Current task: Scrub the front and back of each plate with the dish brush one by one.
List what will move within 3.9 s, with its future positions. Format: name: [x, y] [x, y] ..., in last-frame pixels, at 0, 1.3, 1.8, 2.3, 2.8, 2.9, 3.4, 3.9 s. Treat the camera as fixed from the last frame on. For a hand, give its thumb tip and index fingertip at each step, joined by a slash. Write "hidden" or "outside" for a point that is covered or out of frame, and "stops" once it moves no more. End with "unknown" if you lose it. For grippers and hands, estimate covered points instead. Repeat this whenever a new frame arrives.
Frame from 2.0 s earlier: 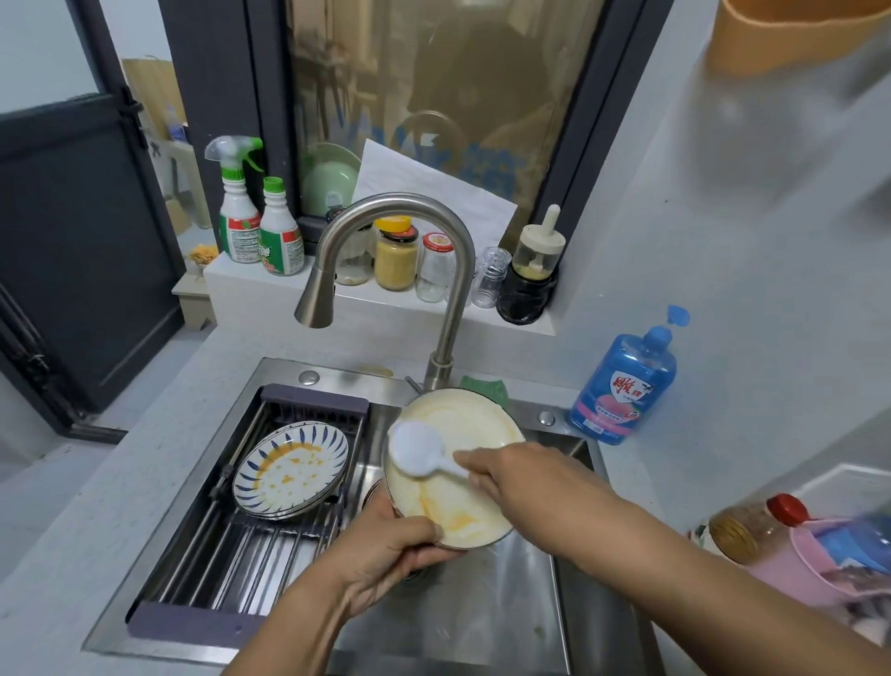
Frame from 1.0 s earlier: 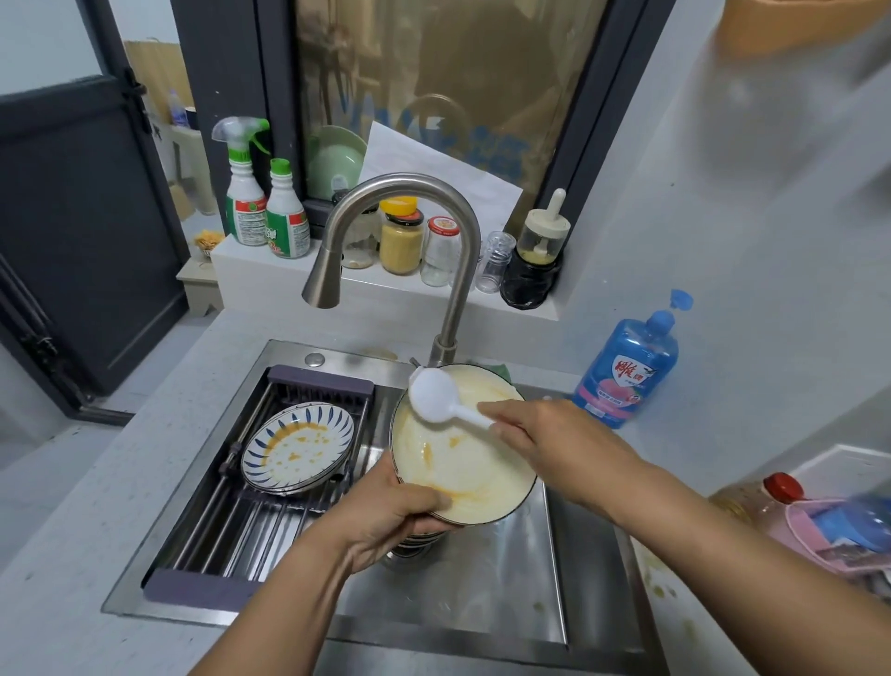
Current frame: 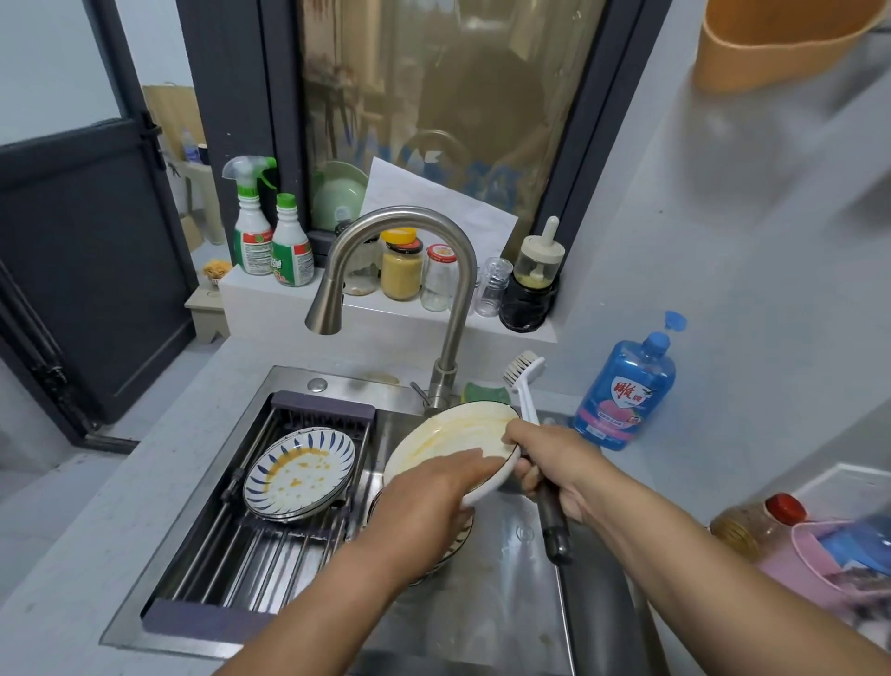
cream plate with dark rim: [451, 446] [443, 471] [424, 436] [446, 468] [428, 447] [428, 442] [428, 439] [407, 416]
white dish brush with gray grip: [533, 429] [476, 443] [538, 398] [506, 402] [508, 395] [529, 397] [526, 403] [529, 406]
left hand: [467, 510]/[520, 454] [445, 487]/[440, 440] [411, 456]/[400, 411] [432, 477]/[437, 427] [417, 462]/[421, 422] [420, 455]/[414, 415] [424, 455]/[411, 414] [396, 422]/[382, 387]
right hand: [504, 441]/[513, 444] [484, 449]/[459, 417] [538, 397]/[525, 392] [480, 452]/[462, 396] [516, 397]/[490, 373] [538, 391]/[511, 374] [538, 403]/[509, 382] [541, 405]/[514, 392]

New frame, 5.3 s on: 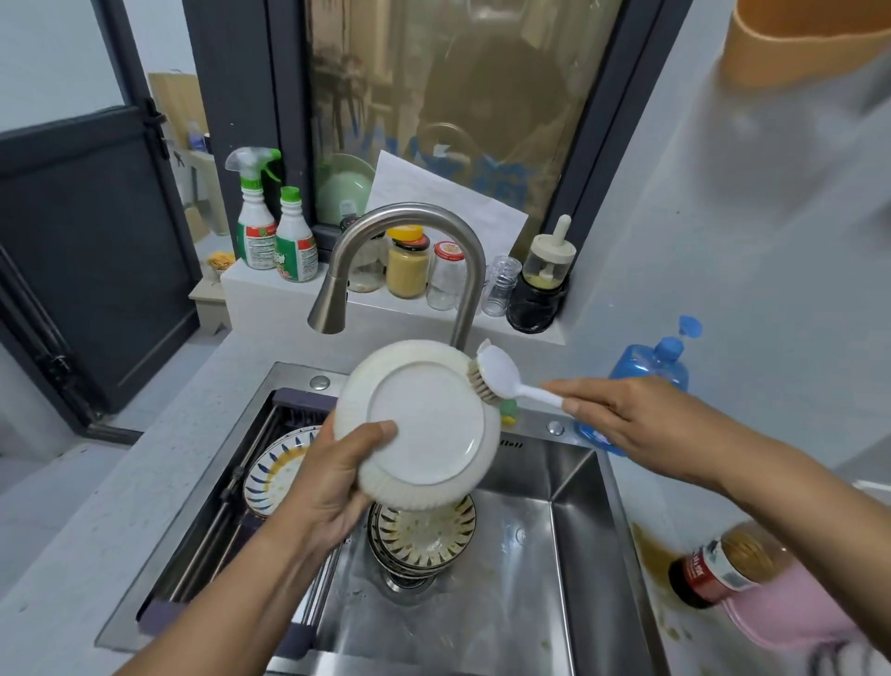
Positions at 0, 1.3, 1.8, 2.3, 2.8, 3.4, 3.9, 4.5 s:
cream plate with dark rim: [419, 424] [425, 429] [429, 447] [438, 493] [426, 520] stops
white dish brush with gray grip: [553, 400] [474, 446] [530, 395] [514, 490] [487, 534] [480, 533] [498, 546] [477, 574]
left hand: [399, 433]/[387, 391] [387, 398]/[406, 398] [429, 453]/[426, 423] [447, 535]/[464, 513] [449, 575]/[445, 542] [411, 567]/[442, 543] [434, 545]/[444, 518] [427, 511]/[431, 502]
right hand: [566, 401]/[535, 385] [486, 452]/[460, 423] [521, 379]/[516, 406] [483, 497]/[487, 505] [470, 546]/[466, 549] [463, 538]/[463, 541] [485, 531]/[488, 542] [474, 561]/[481, 568]

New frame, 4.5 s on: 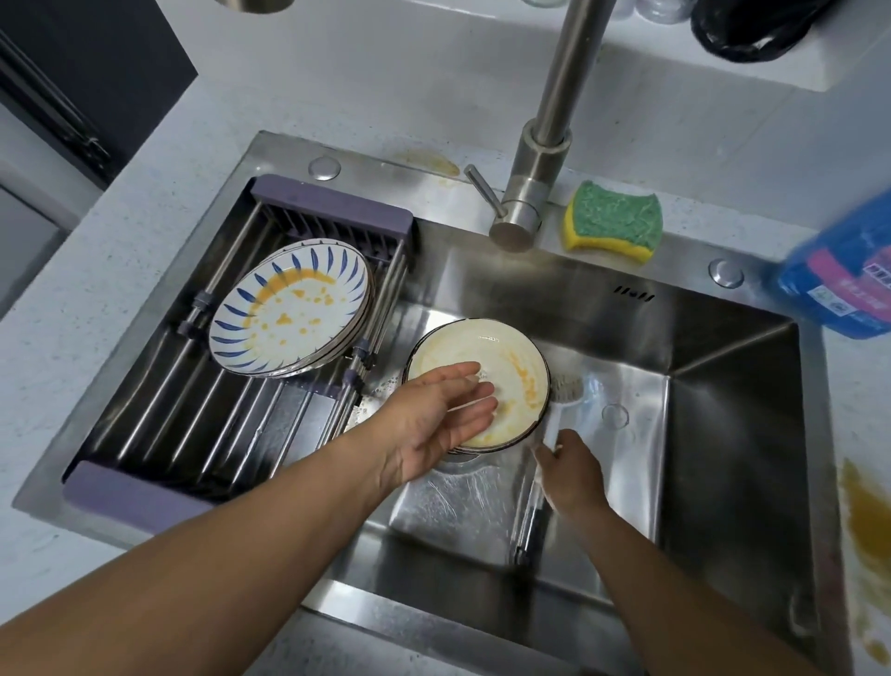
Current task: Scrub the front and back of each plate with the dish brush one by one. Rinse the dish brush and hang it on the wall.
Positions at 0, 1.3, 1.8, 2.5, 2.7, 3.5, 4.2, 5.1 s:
stack of blue-patterned white plates: [290, 308] [290, 308] [297, 310] [357, 298] [449, 354] [482, 392] [475, 388] [475, 388]
left hand: [476, 385]/[484, 371] [191, 361]/[193, 357] [238, 335]/[259, 335] [287, 353]/[294, 291] [378, 399]/[394, 342] [426, 427]/[452, 403] [420, 417]/[444, 380] [417, 301]/[450, 319]
right hand: [541, 441]/[548, 454] [334, 186]/[348, 215] [316, 238]/[323, 264] [435, 238]/[424, 260] [528, 307]/[504, 329] [541, 379]/[535, 366] [538, 365]/[541, 354] [525, 466]/[549, 477]

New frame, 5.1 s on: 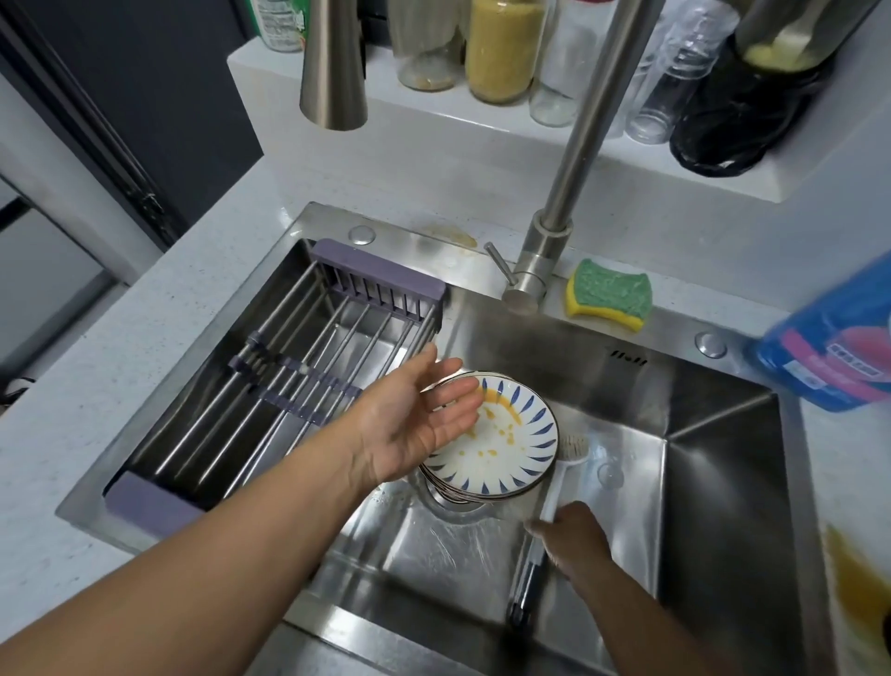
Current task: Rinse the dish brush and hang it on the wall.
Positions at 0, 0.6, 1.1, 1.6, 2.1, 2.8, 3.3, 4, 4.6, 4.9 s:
white dish brush with gray grip: [544, 523] [640, 455] [569, 398] [573, 436] [617, 469] [629, 541] [556, 482] [555, 440] [519, 476] [523, 479]
curved steel faucet spout: [615, 63] [615, 63] [615, 63] outside outside outside outside stops
left hand: [437, 351]/[464, 369] [358, 273]/[375, 284] [282, 174]/[289, 144] [318, 62]/outside [320, 107]/[393, 81] [787, 261]/[804, 235] [505, 241]/[505, 227] [504, 241]/[492, 252] [502, 242]/[488, 256] [498, 244]/[488, 258]
right hand: [526, 520]/[549, 532] [618, 470]/[630, 472] [552, 414]/[573, 413] [563, 455]/[578, 459] [609, 495]/[612, 481] [615, 571]/[629, 580] [541, 472]/[548, 479] [554, 419]/[544, 425] [491, 467]/[504, 443] [496, 468]/[507, 442]

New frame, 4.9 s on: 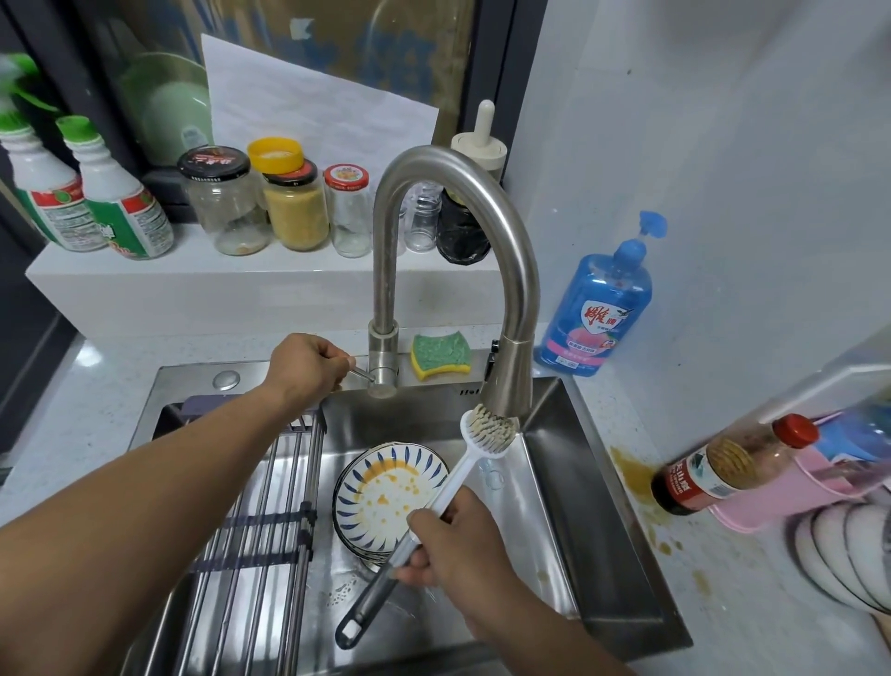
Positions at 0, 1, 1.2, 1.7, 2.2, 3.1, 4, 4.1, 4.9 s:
white dish brush with gray grip: [429, 517] [428, 513] [440, 504] [497, 515] [525, 484] [526, 438] [530, 443] [526, 441] [497, 440]
left hand: [352, 359]/[348, 372] [409, 394]/[410, 402] [445, 401]/[454, 412] [469, 406]/[488, 420] [499, 422]/[502, 420] [467, 405]/[494, 420] [436, 407]/[441, 421] [423, 415]/[430, 428] [509, 459]/[516, 439]
right hand: [411, 519]/[411, 498] [416, 515]/[412, 501] [427, 502]/[428, 493] [483, 525]/[484, 520] [513, 491]/[520, 494] [531, 441]/[519, 447] [537, 453]/[543, 443] [533, 446]/[536, 430] [495, 411]/[502, 424]

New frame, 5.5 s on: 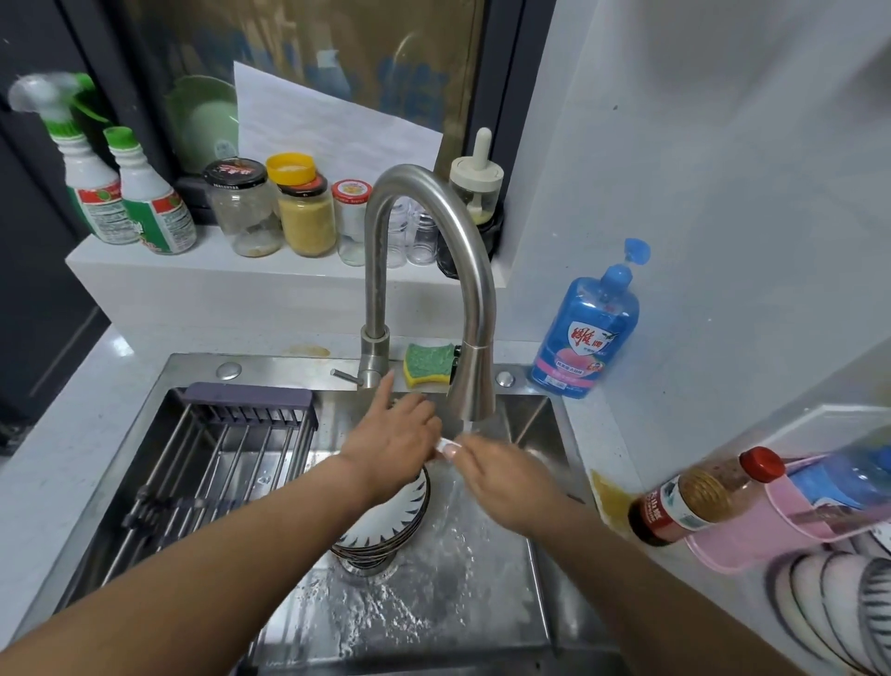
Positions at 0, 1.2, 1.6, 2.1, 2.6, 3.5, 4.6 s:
white dish brush with gray grip: [447, 447] [499, 482] [507, 470] [488, 491] [503, 507] [486, 514] [520, 525]
left hand: [429, 440]/[430, 428] [441, 433]/[456, 428] [411, 459]/[421, 439] [387, 480]/[399, 456] [394, 471]/[405, 458] [381, 445]/[393, 433] [406, 468]/[418, 460]
right hand: [452, 443]/[459, 463] [498, 487]/[495, 513] [492, 463]/[486, 451] [504, 490]/[479, 462] [504, 492]/[490, 500] [480, 486]/[460, 490] [539, 525]/[515, 510]

